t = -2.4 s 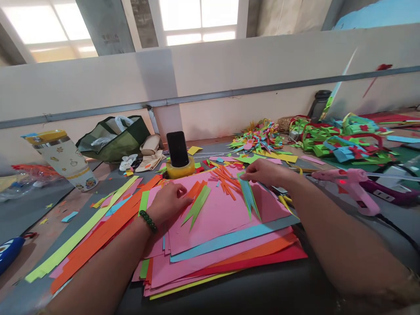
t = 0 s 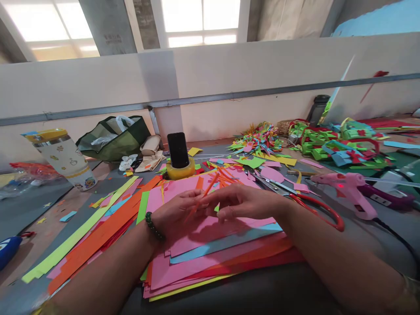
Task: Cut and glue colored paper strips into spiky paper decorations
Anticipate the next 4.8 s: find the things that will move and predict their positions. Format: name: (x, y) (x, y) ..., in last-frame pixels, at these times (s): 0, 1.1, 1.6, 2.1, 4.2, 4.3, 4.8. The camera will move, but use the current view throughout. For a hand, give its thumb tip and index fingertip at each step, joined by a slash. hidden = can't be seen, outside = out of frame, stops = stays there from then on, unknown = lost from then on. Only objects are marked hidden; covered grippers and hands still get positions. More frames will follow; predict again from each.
orange forked paper strip: (208, 188) (213, 225) stops
pink hot glue gun: (348, 188) (348, 188) (364, 173) (238, 216) hidden (326, 172) (342, 183)
left hand: (209, 199)/(210, 201) (210, 226)/(211, 216) (203, 265)/(205, 263) (203, 272)/(209, 263) (204, 223)/(204, 229) (203, 219)/(202, 224) (202, 224)/(202, 229)
right hand: (218, 218)/(199, 211) (337, 197)/(365, 217) (338, 175)/(351, 192) (240, 230)/(263, 239) unknown

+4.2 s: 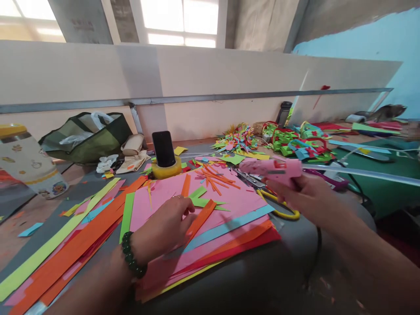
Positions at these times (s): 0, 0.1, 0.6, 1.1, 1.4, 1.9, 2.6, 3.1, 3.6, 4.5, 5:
orange forked paper strip: (200, 220) (200, 220) (200, 220) (201, 220) (199, 217) (182, 205) (138, 169) (162, 184) (172, 181) (180, 186) (181, 186)
pink forked paper strip: hidden hidden hidden hidden hidden hidden (159, 207) (175, 179) (179, 162) (176, 182) (177, 183)
pink hot glue gun: hidden (294, 163) (304, 172) stops
left hand: (195, 216)/(195, 222) (194, 212)/(192, 218) (193, 218)/(193, 222) (191, 218)/(193, 219) (191, 214)/(195, 218) (184, 195)/(183, 207) (139, 165)/(142, 168) (163, 179)/(166, 183) (169, 175)/(176, 178) (174, 177)/(181, 184) (176, 179)/(182, 184)

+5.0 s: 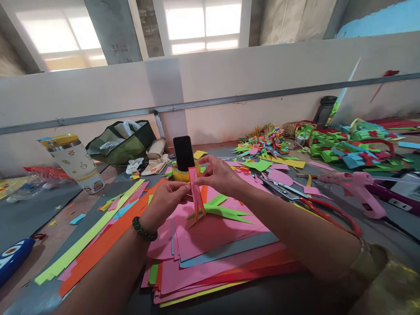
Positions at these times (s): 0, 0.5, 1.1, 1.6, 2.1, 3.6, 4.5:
blue and green forked paper strip: (224, 213) (224, 213) (224, 213) (224, 213) (224, 213) (232, 210) (246, 201)
orange forked paper strip: (199, 194) (199, 194) (197, 194) (195, 201) (191, 200) hidden hidden
left hand: (194, 187)/(201, 193) (195, 186)/(200, 192) (195, 185)/(199, 188) (201, 189)/(202, 193) (200, 188)/(200, 196) (195, 189)/(195, 192) (190, 197)/(184, 198)
right hand: (194, 182)/(197, 165) (193, 182)/(196, 165) (193, 181)/(192, 166) (193, 175)/(194, 161) (200, 176)/(197, 157) (222, 207)/(227, 204) (235, 190)/(237, 186)

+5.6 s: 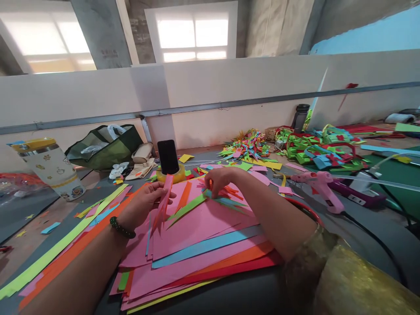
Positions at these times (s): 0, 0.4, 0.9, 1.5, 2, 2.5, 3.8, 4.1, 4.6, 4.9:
blue and green forked paper strip: (225, 201) (216, 188) (167, 192) (190, 183) (191, 195) (187, 199) (185, 192) (187, 207) (184, 217) (181, 213)
pink forked paper strip: (164, 199) (164, 193) (165, 192) (167, 191) (168, 189) hidden (165, 194) (169, 196) (164, 194) (165, 197)
green forked paper strip: (188, 207) (188, 207) (188, 207) (188, 207) (188, 207) (188, 207) (188, 207) (188, 207) (178, 227) (176, 220)
orange forked paper strip: (184, 196) (184, 196) (184, 196) (184, 196) (184, 196) (184, 191) (193, 201) (196, 203) (189, 221) (186, 218)
left hand: (171, 188)/(171, 189) (169, 188)/(166, 184) (178, 190)/(181, 193) (172, 192)/(166, 197) (170, 195)/(166, 195) (183, 201)/(187, 192) (175, 195)/(172, 192) (179, 195)/(176, 197) (173, 193)/(170, 193) (176, 193)/(173, 194)
right hand: (216, 199)/(211, 191) (206, 179)/(214, 179) (177, 178)/(182, 181) (195, 170)/(203, 171) (196, 189)/(202, 190) (196, 194)/(202, 189) (195, 192)/(194, 190) (199, 204)/(192, 200) (201, 208)/(195, 205) (199, 209)/(196, 207)

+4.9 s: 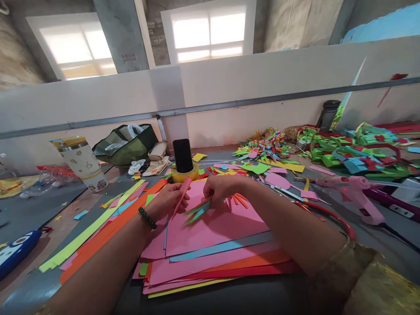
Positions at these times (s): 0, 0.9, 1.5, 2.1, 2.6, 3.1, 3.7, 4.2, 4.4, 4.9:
blue and green forked paper strip: (199, 211) (179, 182) (199, 200) (215, 195) (225, 191) (226, 188) stops
green forked paper strip: (194, 217) (172, 195) hidden hidden hidden hidden hidden hidden hidden hidden
orange forked paper strip: (200, 216) (181, 171) (199, 193) hidden hidden hidden hidden hidden hidden hidden
long orange paper strip: (110, 230) (110, 230) (110, 230) (110, 230) (110, 230) (110, 230) (106, 218) (133, 170) (134, 169) (213, 169)
left hand: (192, 191)/(189, 193) (185, 186)/(185, 188) (201, 206)/(200, 210) (202, 201)/(201, 199) (180, 181)/(179, 179) (144, 196)/(141, 191) (139, 210)/(138, 202) (134, 184)/(134, 186) (125, 165)/(131, 163) (179, 180)/(184, 175)
right hand: (214, 208)/(211, 206) (224, 205)/(225, 199) (208, 176)/(204, 166) (201, 195)/(198, 197) (226, 182)/(230, 180) (216, 172)/(217, 175) (205, 219)/(198, 210) (205, 221)/(205, 216) (188, 220)/(194, 214) (188, 189)/(190, 185)

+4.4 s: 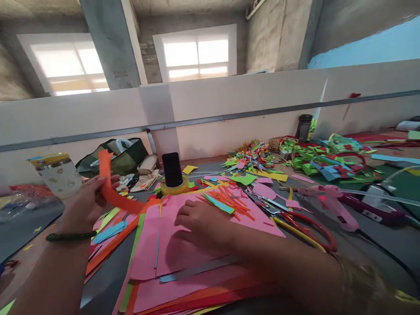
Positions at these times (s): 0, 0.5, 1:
long orange paper strip: (110, 192) (168, 201) (135, 233)
left hand: (107, 183)/(114, 180) (165, 197)/(170, 191) (151, 187)/(155, 180)
right hand: (174, 239)/(181, 232) (171, 207)/(175, 201) (160, 272)/(178, 277)

